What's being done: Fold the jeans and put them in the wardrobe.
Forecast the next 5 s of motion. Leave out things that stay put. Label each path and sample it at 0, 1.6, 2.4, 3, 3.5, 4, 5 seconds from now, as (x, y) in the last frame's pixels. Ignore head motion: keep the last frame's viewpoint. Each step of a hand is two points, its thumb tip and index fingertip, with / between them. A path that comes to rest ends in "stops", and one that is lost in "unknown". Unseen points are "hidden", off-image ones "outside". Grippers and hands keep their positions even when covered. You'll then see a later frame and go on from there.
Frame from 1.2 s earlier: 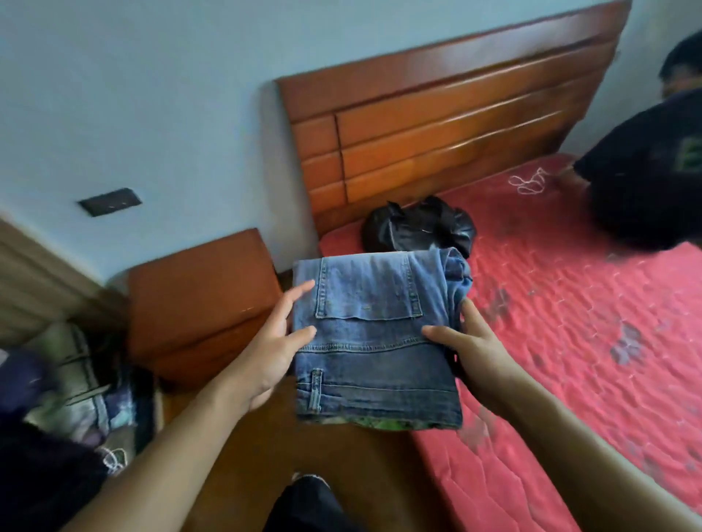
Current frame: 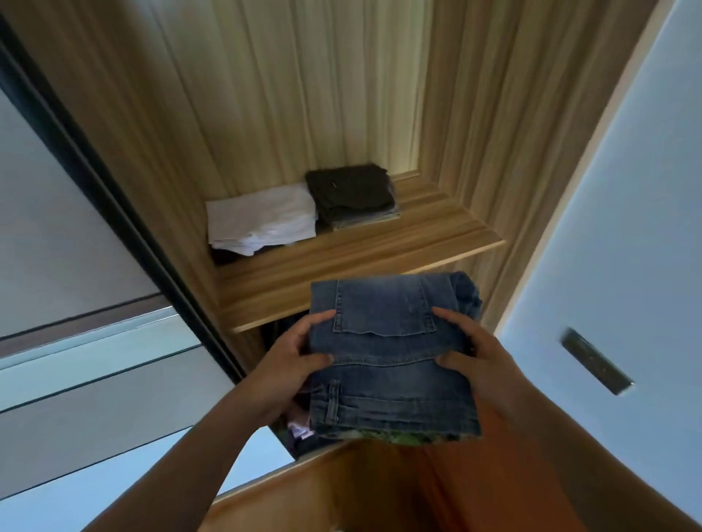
folded blue jeans: (393, 356) (352, 178) (354, 170) (341, 180) (341, 180) (341, 180) hidden
white and taupe sliding wardrobe door: (77, 318) (77, 318) (77, 318) (77, 318) outside outside (81, 197)
left hand: (336, 356)/(340, 315) (346, 184)/(336, 169) (339, 201)/(331, 193) (287, 258)/(287, 256) (133, 308)/(145, 301) outside (161, 211)/(157, 173)
right hand: (436, 354)/(432, 310) (355, 184)/(360, 168) (369, 199)/(369, 189) (341, 241)/(343, 234) (242, 264)/(255, 255) (62, 184)/(97, 190) (312, 155)/(329, 162)

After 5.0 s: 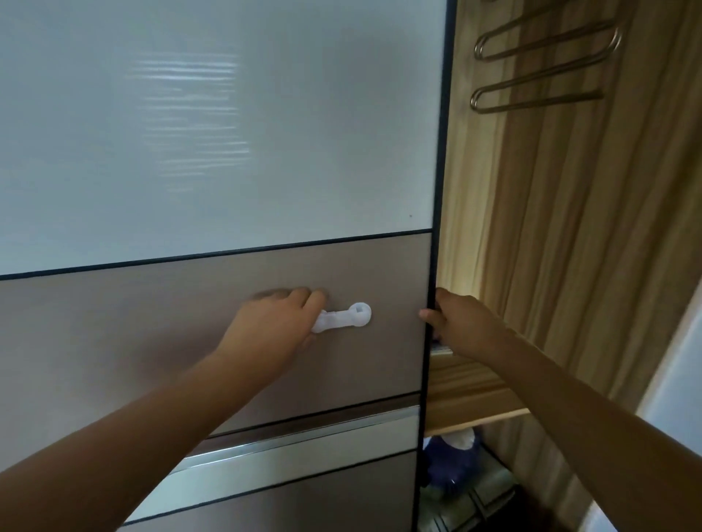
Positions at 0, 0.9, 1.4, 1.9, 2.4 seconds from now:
white and taupe sliding wardrobe door: (197, 313) (427, 277) (469, 275) (489, 272) (497, 269)
left hand: (293, 352)/(300, 322) (505, 298)/(523, 283) (546, 291)/(566, 282) (572, 287)/(586, 276) (590, 286)/(598, 281)
right hand: (422, 309)/(433, 315) (571, 312)/(604, 326) (611, 306)/(638, 318) (633, 303)/(653, 313) (650, 301)/(664, 305)

